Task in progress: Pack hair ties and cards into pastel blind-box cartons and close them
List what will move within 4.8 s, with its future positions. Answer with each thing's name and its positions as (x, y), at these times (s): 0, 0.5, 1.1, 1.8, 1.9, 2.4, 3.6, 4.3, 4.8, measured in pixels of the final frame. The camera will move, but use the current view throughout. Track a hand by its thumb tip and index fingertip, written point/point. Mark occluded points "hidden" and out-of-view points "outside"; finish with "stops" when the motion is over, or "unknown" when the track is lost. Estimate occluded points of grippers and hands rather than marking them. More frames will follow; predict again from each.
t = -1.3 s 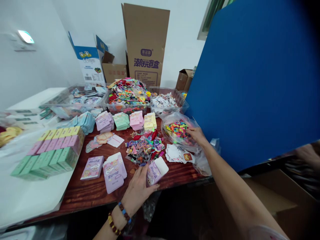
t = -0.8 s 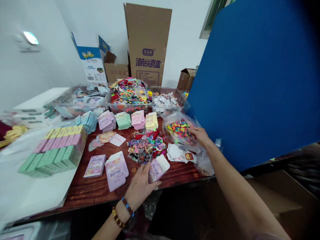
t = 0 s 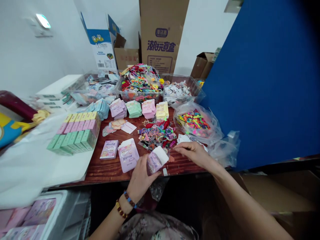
purple blind-box carton: (157, 160) (143, 164) (149, 166) (153, 163) (153, 162) (167, 167) (160, 159) stops
small clear packet with peach trinket: hidden (164, 152) (165, 152) (167, 153) (169, 150) (176, 151) (170, 157) (168, 152) hidden
left hand: (157, 170)/(151, 155) (146, 174)/(137, 160) (149, 176)/(142, 160) (149, 174)/(145, 158) (150, 173)/(146, 157) (161, 177)/(163, 159) (161, 169)/(156, 153) (156, 171)/(152, 154) (159, 170)/(156, 154)
right hand: (176, 149)/(173, 153) (170, 159)/(173, 160) (167, 155)/(167, 150) (170, 149)/(171, 145) (171, 147)/(171, 141) (181, 152)/(182, 154) (173, 153)/(173, 153) (170, 149)/(168, 151) (166, 156)/(159, 159)

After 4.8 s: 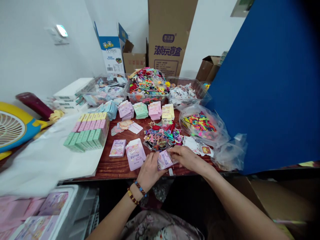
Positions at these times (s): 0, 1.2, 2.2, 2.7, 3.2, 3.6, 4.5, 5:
purple blind-box carton: (165, 160) (163, 171) (163, 175) (162, 178) (163, 177) (151, 170) (116, 145) (116, 145)
purple blind-box carton: (134, 155) (134, 155) (134, 155) (134, 155) (134, 155) (134, 155) (131, 156) (144, 165)
left hand: (165, 169)/(162, 153) (161, 167)/(159, 160) (161, 170)/(155, 160) (159, 171)/(158, 159) (160, 170)/(160, 162) (144, 161)/(145, 153) (129, 148)/(131, 143) (143, 158)/(139, 146)
right hand: (172, 156)/(165, 158) (168, 160)/(165, 160) (164, 161)/(158, 160) (167, 168)/(159, 161) (168, 169)/(163, 164) (161, 165)/(158, 160) (133, 148)/(136, 145) (147, 154)/(154, 155)

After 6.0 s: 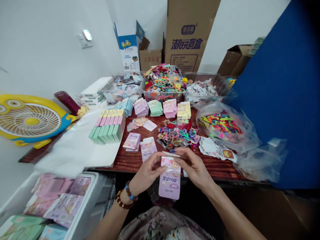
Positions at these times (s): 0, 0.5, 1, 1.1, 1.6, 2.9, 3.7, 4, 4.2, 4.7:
purple blind-box carton: (170, 177) (171, 180) (171, 181) (171, 181) (168, 178) (130, 155) (174, 163) (171, 160) (179, 162) (179, 160)
left hand: (168, 168)/(168, 159) (169, 173)/(162, 161) (169, 173)/(167, 158) (168, 171)/(167, 158) (168, 170)/(168, 162) (144, 163)/(133, 151) (173, 174)/(167, 153) (171, 170)/(163, 154) (175, 172)/(168, 154) (177, 171)/(170, 153)
right hand: (176, 159)/(173, 155) (175, 161)/(168, 159) (176, 162)/(165, 162) (176, 164)/(165, 163) (175, 167)/(172, 166) unknown

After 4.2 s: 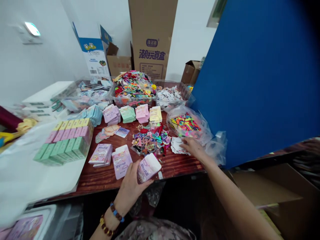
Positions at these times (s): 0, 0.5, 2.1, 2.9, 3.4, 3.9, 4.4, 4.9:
purple blind-box carton: (149, 168) (150, 167) (153, 165) (156, 160) (155, 165) (150, 165) (152, 169) (153, 173)
small clear packet with dark trinket: hidden hidden hidden hidden hidden (166, 140) (156, 160) (157, 169)
left hand: (149, 178)/(142, 161) (151, 177)/(143, 160) (154, 175)/(147, 158) (157, 171)/(149, 156) (156, 176)/(147, 160) (152, 175)/(144, 160) (155, 178)/(147, 164) (153, 184)/(146, 168)

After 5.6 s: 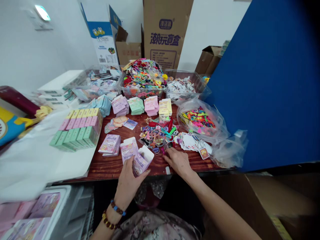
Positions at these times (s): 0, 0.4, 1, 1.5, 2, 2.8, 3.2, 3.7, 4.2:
purple blind-box carton: (142, 161) (149, 164) (153, 163) (151, 159) (155, 165) (154, 173) (153, 173) (153, 177) (153, 178)
magenta hair tie: (162, 151) (164, 155) (160, 158) hidden hidden hidden hidden hidden hidden
left hand: (146, 168)/(135, 156) (149, 174)/(143, 159) (152, 173)/(147, 157) (154, 169)/(144, 154) (150, 166)/(147, 153) (151, 176)/(148, 158) (150, 176)/(150, 163) (151, 176)/(143, 162) (151, 176)/(145, 158)
right hand: (165, 155)/(166, 155) (169, 159)/(169, 158) (164, 160)/(163, 162) (162, 156)/(158, 158) (161, 162)/(157, 156) (160, 169)/(151, 162) (159, 168)/(155, 164) (156, 160)/(152, 163) (156, 164)/(147, 162)

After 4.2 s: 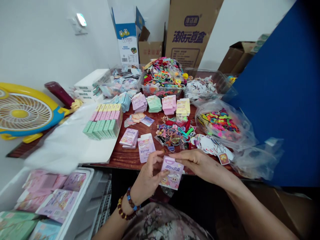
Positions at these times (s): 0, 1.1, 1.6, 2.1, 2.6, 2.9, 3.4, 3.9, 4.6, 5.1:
purple blind-box carton: (171, 173) (150, 171) (130, 136) (126, 135) stops
purple blind-box carton: (146, 148) (146, 148) (146, 148) (144, 149) (154, 161) (161, 163) (167, 172) (169, 175) (167, 177) (165, 180)
left hand: (169, 170)/(163, 153) (149, 166)/(150, 155) (131, 140)/(124, 127) (130, 138)/(123, 130) (160, 154)/(157, 150) (158, 158)/(158, 146) (164, 166)/(164, 158) (165, 166)/(160, 154) (164, 168)/(162, 153) (165, 171)/(166, 155)
right hand: (175, 160)/(166, 157) (156, 163)/(153, 163) (137, 131)/(137, 132) (144, 142)/(146, 138) (157, 150)/(164, 152) (161, 154)/(165, 155) (172, 158)/(170, 160) (173, 156)/(168, 158) (172, 159)/(162, 160) (171, 160)/(163, 164)

